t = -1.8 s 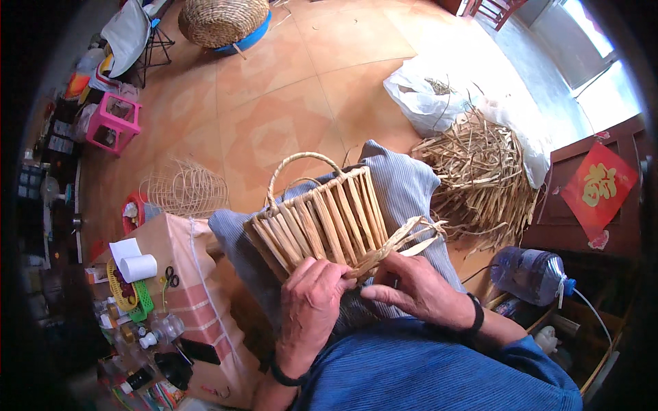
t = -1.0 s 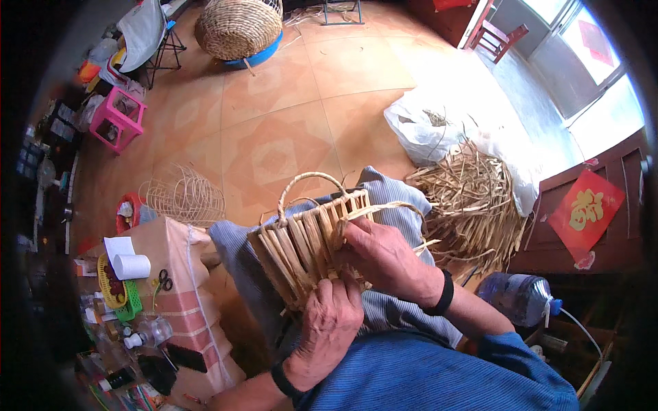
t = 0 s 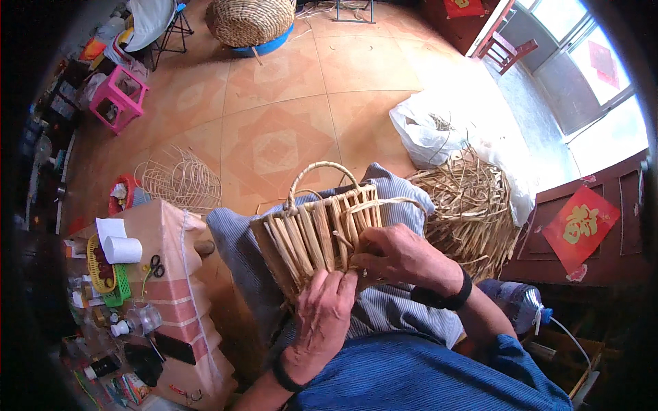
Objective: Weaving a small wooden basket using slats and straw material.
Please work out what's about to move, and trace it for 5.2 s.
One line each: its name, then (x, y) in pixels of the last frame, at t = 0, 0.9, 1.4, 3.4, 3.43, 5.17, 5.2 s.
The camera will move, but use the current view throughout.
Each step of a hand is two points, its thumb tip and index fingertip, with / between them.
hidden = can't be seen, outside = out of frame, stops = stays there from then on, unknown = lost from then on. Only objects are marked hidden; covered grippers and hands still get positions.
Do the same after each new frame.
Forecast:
straw weaving strands: (374, 204) (375, 223) (373, 255) (418, 231) (418, 229) (350, 159) (348, 162)
left hand: (346, 294)/(350, 280) (339, 299)/(342, 279) (330, 294)/(323, 279) (341, 279)/(335, 273) (341, 279)/(336, 272) (337, 285)/(334, 259) (336, 284)/(334, 262)
right hand: (358, 264)/(366, 257) (376, 267)/(382, 287) (419, 256)/(402, 276) (390, 278)/(383, 251) (381, 273)/(375, 250) (330, 229)/(334, 215) (330, 230)/(333, 215)

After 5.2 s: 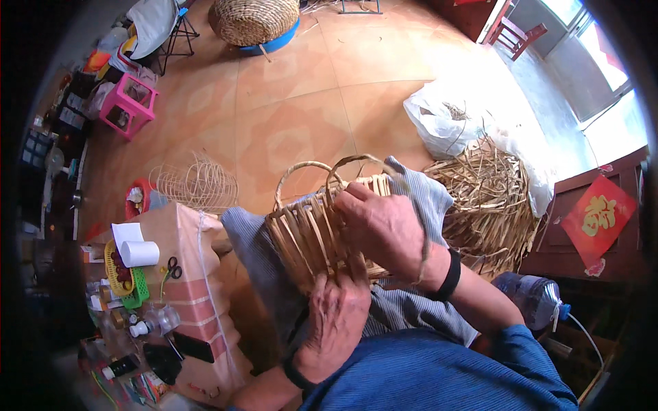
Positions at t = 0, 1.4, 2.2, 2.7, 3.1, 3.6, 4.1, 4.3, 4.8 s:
small woven basket with handles: (327, 232) (333, 224) (330, 226) (332, 224) (330, 223) (336, 222) (339, 223) (340, 222) (335, 232)
straw weaving strands: (360, 157) (328, 223) (317, 228) (316, 232) (351, 226) (370, 250) (388, 274) (406, 262) (407, 252)
left hand: (352, 283)/(350, 261) (359, 280)/(354, 261) (360, 280)/(352, 257) (367, 283)/(348, 264) (359, 287)/(347, 261) (352, 285)/(353, 269) (352, 289)/(350, 274) (341, 296)/(345, 274) (288, 285)/(284, 270)
right hand: (345, 228)/(347, 213) (374, 255)/(374, 237) (363, 269)/(368, 252) (375, 276)/(375, 262) (375, 247)/(376, 236) (397, 284)/(390, 267) (415, 274)/(420, 264) (441, 261)/(451, 255) (461, 204)/(473, 182)

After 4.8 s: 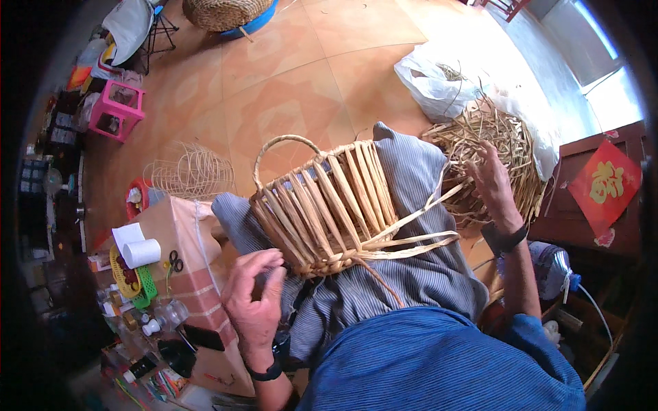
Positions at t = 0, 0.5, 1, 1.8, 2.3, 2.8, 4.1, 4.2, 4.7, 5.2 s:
straw weaving strands: (403, 224) (414, 222) (413, 226) (396, 193) (370, 159) (368, 170) (350, 244) (350, 244) (389, 235) (398, 258)
left hand: (280, 268)/(273, 253) (352, 276)/(357, 239) (353, 274)/(355, 248) (359, 256)/(350, 249) (355, 261)/(350, 227) (357, 258)/(356, 251) (336, 275)/(333, 265) (336, 278)/(333, 265) (337, 287)/(327, 257) (332, 276)/(327, 256)
right hand: (462, 168)/(473, 144) (361, 279)/(401, 259) (380, 277)/(384, 267) (373, 226)/(371, 236) (349, 211)/(352, 206) (348, 225)/(349, 212) (376, 261)/(377, 258) (373, 265)/(372, 260) (431, 259)/(418, 270) (419, 271)/(427, 268)

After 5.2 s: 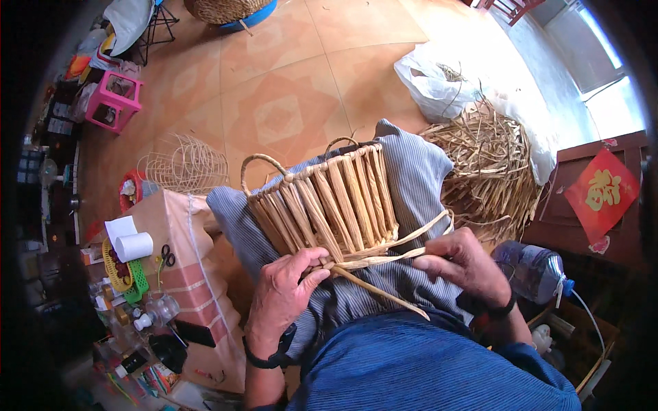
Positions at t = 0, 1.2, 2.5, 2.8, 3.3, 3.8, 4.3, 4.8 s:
small woven basket with handles: (325, 207) (323, 204) (312, 208) (311, 208) (313, 209) (312, 209) (311, 211) (319, 206)
straw weaving strands: (393, 258) (365, 270) (375, 153) (363, 153) (358, 163) (360, 170) (358, 160) (349, 198)
left hand: (325, 274)/(320, 254) (331, 283)/(329, 255) (356, 280)/(331, 235) (341, 268)/(332, 227) (341, 269)/(337, 255) (343, 267)/(345, 237) (347, 268)/(345, 245) (348, 270)/(342, 246)
right hand: (414, 272)/(422, 269) (380, 284)/(391, 279) (322, 202)/(324, 194) (336, 205)/(336, 195) (332, 223)/(327, 205) (335, 222)/(335, 213) (335, 213)/(323, 199) (364, 210)/(362, 189)

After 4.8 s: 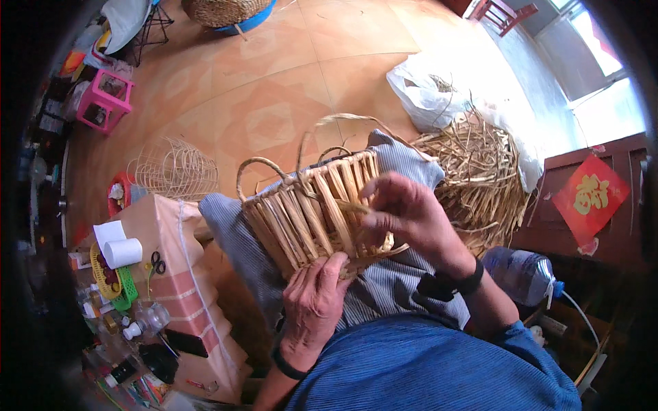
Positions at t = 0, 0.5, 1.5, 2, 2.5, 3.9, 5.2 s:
straw weaving strands: (350, 207) (374, 238) (387, 230) (399, 226) (432, 239) (362, 210) (299, 196)
left hand: (345, 278)/(340, 254) (344, 283)/(340, 257) (306, 278)/(307, 258) (327, 272)/(331, 256) (328, 271)/(333, 260) (347, 282)/(328, 241) (342, 270)/(337, 247)
right hand: (365, 218)/(362, 198) (407, 255)/(400, 246) (438, 244)/(421, 258) (485, 221)/(462, 230) (509, 204)/(497, 195) (370, 183)/(362, 197) (338, 235)/(304, 187)

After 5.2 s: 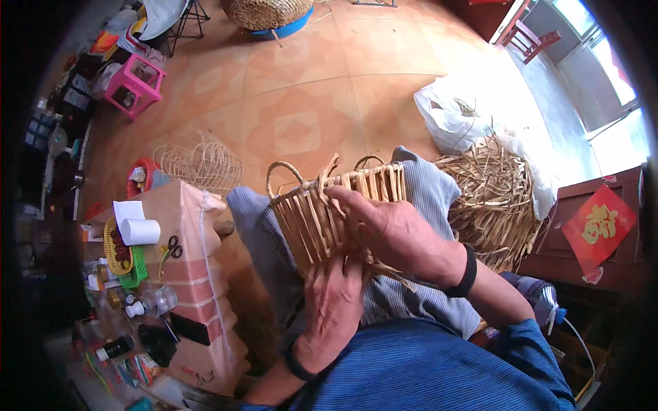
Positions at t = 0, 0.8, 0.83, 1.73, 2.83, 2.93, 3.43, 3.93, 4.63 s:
small woven basket with handles: (337, 218) (342, 217) (343, 217) (347, 219) (351, 214) (351, 213) (344, 210) (341, 215) (341, 215)
straw weaving strands: (329, 197) (386, 230) (386, 233) (402, 232) (415, 259) (423, 255) (435, 229) (411, 212) (378, 256)
left hand: (359, 271)/(357, 249) (355, 285)/(353, 259) (355, 285)/(353, 259) (317, 269)/(343, 249) (361, 274)/(361, 260) (365, 280)/(365, 263) (361, 275)/(362, 260) (368, 280)/(363, 240) (366, 279)/(359, 256)
right hand: (360, 237)/(335, 189) (405, 244)/(406, 226) (409, 243)/(409, 225) (449, 238)/(442, 252) (442, 254)/(431, 285) (476, 236)/(451, 270) (387, 248)/(382, 251) (367, 226)/(362, 212) (368, 242)/(366, 216)

